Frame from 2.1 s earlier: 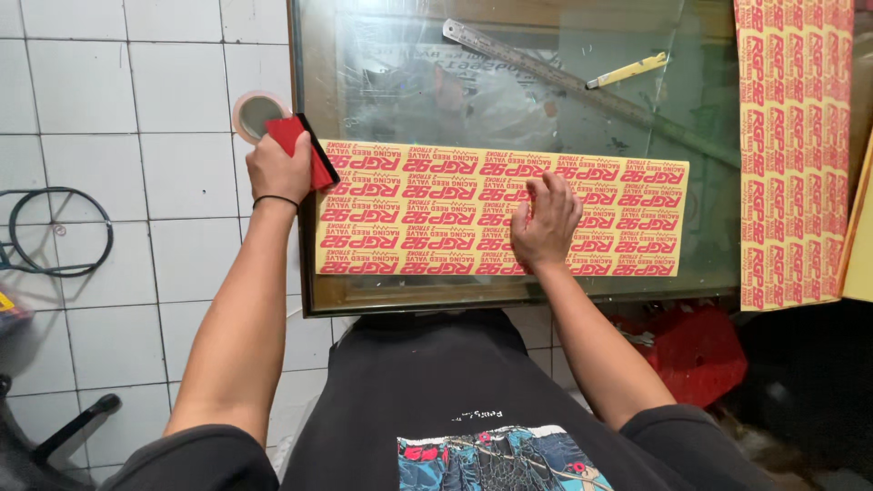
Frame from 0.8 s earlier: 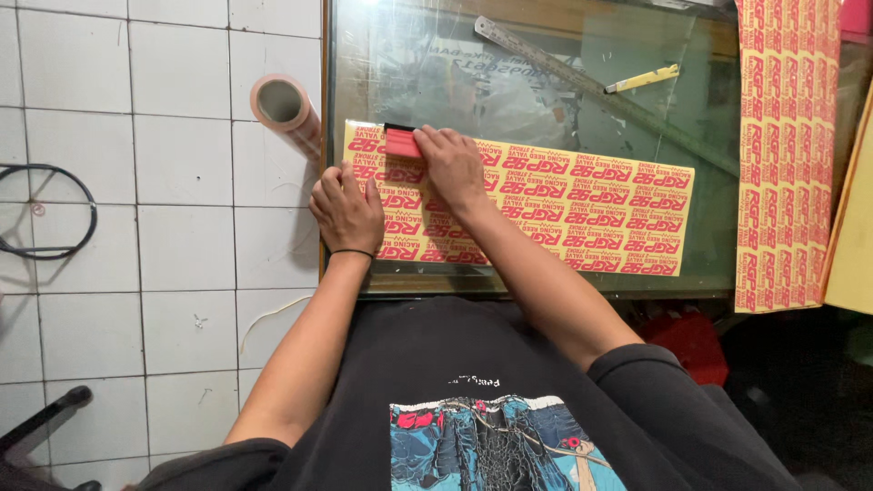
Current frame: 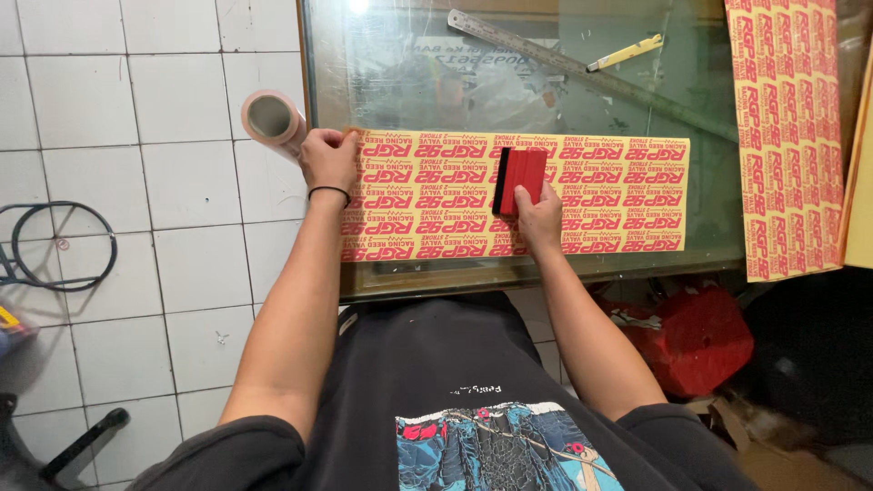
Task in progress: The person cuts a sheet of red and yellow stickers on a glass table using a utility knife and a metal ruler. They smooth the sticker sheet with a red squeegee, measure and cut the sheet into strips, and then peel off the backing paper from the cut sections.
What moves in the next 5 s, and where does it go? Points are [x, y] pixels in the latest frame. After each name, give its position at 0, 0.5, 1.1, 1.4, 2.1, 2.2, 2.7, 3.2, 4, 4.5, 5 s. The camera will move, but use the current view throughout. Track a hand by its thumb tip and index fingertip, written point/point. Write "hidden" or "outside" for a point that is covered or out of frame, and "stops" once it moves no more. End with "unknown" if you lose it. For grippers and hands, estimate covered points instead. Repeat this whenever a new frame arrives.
red squeegee with black felt edge: [520, 180] [504, 169] [431, 130] [589, 212] [343, 246] [426, 217] [412, 163] [682, 178] [734, 221] [668, 151] [645, 172]
left hand: [356, 137]/[338, 138] [350, 145]/[327, 128] [356, 158]/[338, 136] [329, 219]/[310, 195] [305, 228]/[307, 204] [334, 222]/[307, 200] [398, 205]/[391, 173] [407, 201]/[389, 179] [546, 197]/[541, 169] [543, 201]/[537, 175] [441, 178]/[434, 166]
right hand: [513, 185]/[517, 186] [500, 184]/[495, 171] [447, 160]/[439, 141] [577, 205]/[589, 213] [343, 246]/[358, 242] [411, 221]/[428, 220] [414, 162]/[420, 159] [675, 169]/[684, 176] [722, 218]/[732, 231] [671, 173]/[675, 147] [640, 170]/[645, 171]

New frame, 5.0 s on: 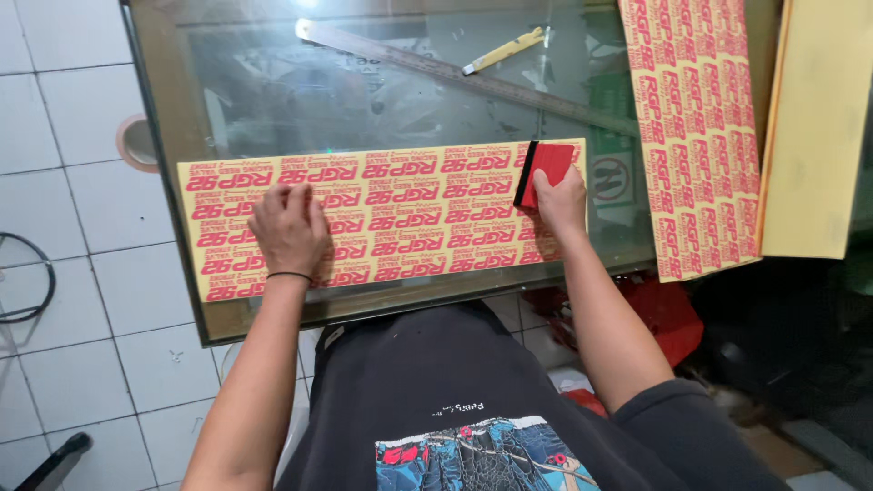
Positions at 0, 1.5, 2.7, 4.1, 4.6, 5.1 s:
red squeegee with black felt edge: [544, 175] [321, 206] [319, 208] [215, 278] [558, 242] [450, 218]
left hand: [316, 201]/[307, 189] [229, 176]/[191, 164] [224, 169]/[201, 170] [190, 262]/[186, 244] [305, 262]/[287, 235] [369, 246]/[367, 236]
right hand: [538, 173]/[546, 173] [343, 227]/[322, 197] [338, 224]/[321, 198] [213, 285]/[238, 273] [545, 236]/[560, 240] [458, 237]/[456, 209]

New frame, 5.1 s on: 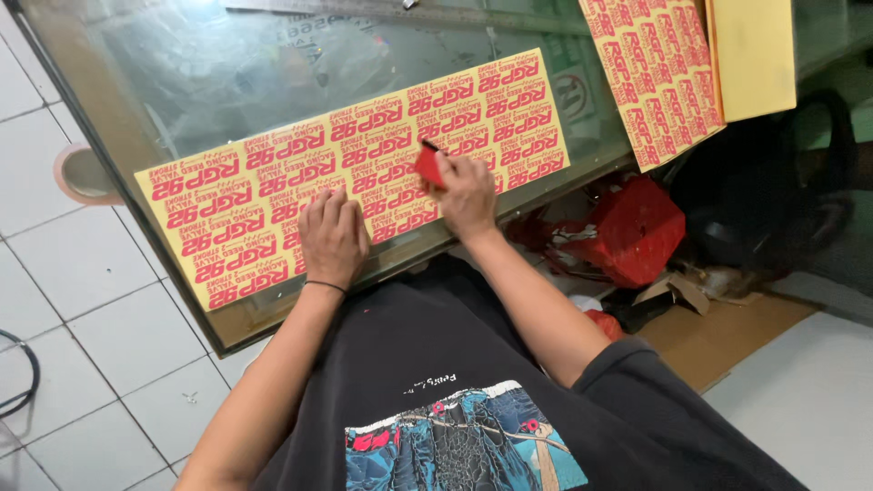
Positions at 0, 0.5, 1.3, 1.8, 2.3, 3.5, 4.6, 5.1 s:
red squeegee with black felt edge: [431, 165] [422, 145] [352, 99] [273, 66] stops
long metal ruler: [402, 14] [402, 14] [402, 14] [395, 24] outside [543, 103] [549, 111] [549, 111]
yellow utility knife: outside outside outside [476, 27] outside [588, 106] [583, 114] [584, 115]
left hand: [360, 212]/[355, 204] [398, 167]/[389, 154] [352, 79]/[342, 100] [289, 66]/[246, 56] [472, 111]/[452, 81] [554, 97]/[531, 46] [565, 101]/[542, 49] [564, 102]/[543, 49]
right hand: [444, 183]/[435, 154] [450, 141]/[429, 119] [467, 22]/outside [490, 34]/[486, 9] outside [559, 149]/[598, 98] [562, 164]/[594, 104] [564, 168]/[594, 104]

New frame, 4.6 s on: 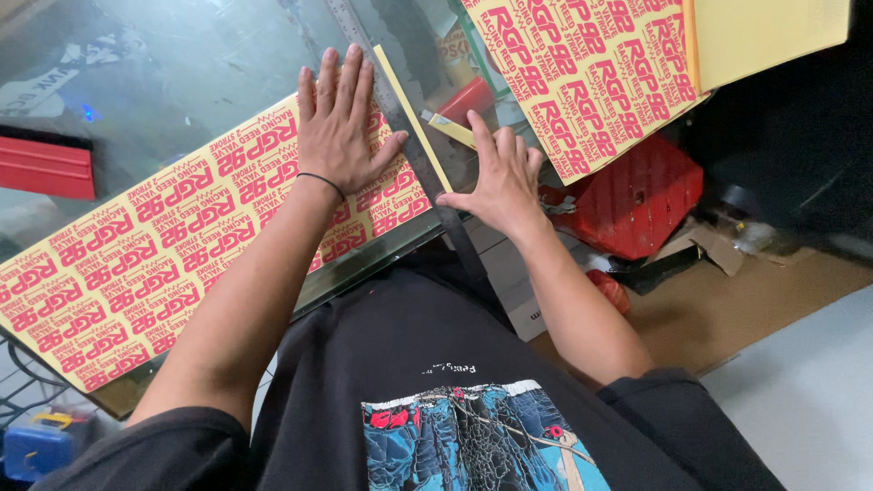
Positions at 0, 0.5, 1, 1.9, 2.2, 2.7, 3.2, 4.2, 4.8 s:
long metal ruler: [405, 136] [406, 136] [405, 135] [406, 135] [405, 135] [406, 135] [407, 137] [404, 131] [385, 102]
yellow utility knife: [456, 131] [458, 132] [456, 132] [457, 134] [456, 133] [455, 134] [455, 136] [439, 78] [380, 56]
left hand: [409, 133]/[369, 57] [409, 133]/[370, 58] [406, 134]/[368, 58] [408, 134]/[370, 59] [409, 134]/[370, 59] [410, 134]/[367, 59] [410, 134]/[367, 59] [423, 159]/[368, 60] [425, 159]/[367, 59]
right hand: [437, 200]/[472, 113] [441, 204]/[471, 113] [440, 208]/[473, 114] [445, 205]/[470, 115] [445, 204]/[470, 115] [446, 204]/[470, 116] [447, 208]/[470, 117] [447, 109]/[438, 96] [393, 72]/[406, 91]

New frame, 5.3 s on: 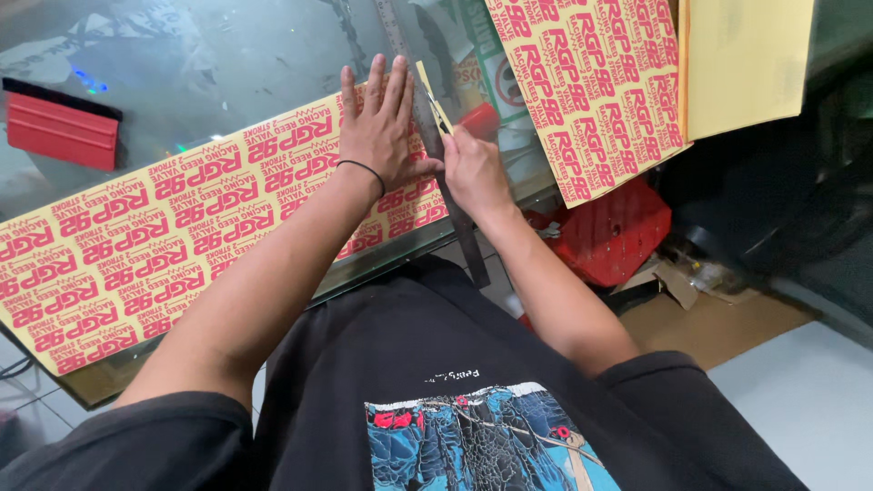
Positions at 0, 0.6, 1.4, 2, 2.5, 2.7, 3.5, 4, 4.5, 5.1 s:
long metal ruler: [424, 115] [434, 143] [403, 149] [382, 132] [389, 134] [357, 89] [237, 16] [135, 216] [123, 205] [109, 202]
yellow utility knife: [442, 117] [479, 228] [454, 137] [458, 108] [502, 226] [431, 183] [385, 125] [218, 194] [354, 139] [261, 173]
left hand: [445, 167]/[411, 73] [449, 166]/[413, 68] [432, 188]/[376, 106] [426, 195]/[374, 112] [429, 189]/[378, 109] [382, 152]/[346, 102] [199, 214]/[137, 205] [26, 256]/outside [37, 231]/outside [74, 226]/[36, 220]
right hand: [446, 139]/[450, 152] [481, 249]/[484, 251] [457, 161]/[462, 166] [465, 135]/[472, 133] [488, 229]/[500, 234] [419, 201]/[438, 186] [362, 159]/[378, 116] [239, 207]/[215, 181] [351, 154]/[350, 155] [242, 190]/[262, 202]

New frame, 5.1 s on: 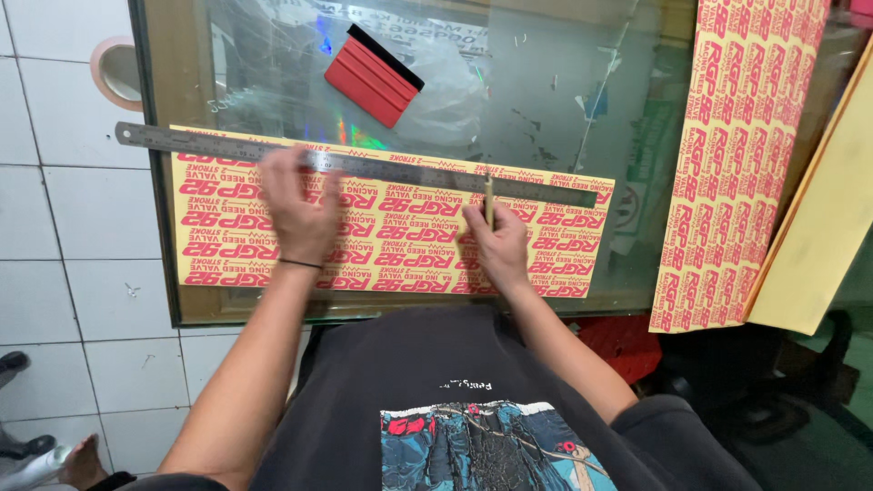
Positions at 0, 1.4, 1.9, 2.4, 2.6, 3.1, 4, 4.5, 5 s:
long metal ruler: [366, 166] [366, 166] [366, 166] [377, 168] [391, 167] [390, 169] [388, 170] [381, 168] [380, 164]
yellow utility knife: [490, 205] [515, 59] [515, 135] [544, 223] [555, 214] [570, 216] stops
left hand: [343, 175]/[303, 151] [428, 22]/[427, 26] [420, 50]/[422, 19] [259, 162]/[202, 140] [265, 158]/[213, 138] [256, 156]/[204, 142] [277, 158]/[187, 145] stops
right hand: [468, 209]/[471, 224] [498, 63]/[490, 75] [502, 143]/[499, 135] [554, 225]/[557, 204] [561, 221]/[567, 200] [572, 225]/[581, 202] [571, 222]/[575, 202] [570, 222]/[574, 202] [576, 222]/[582, 201]

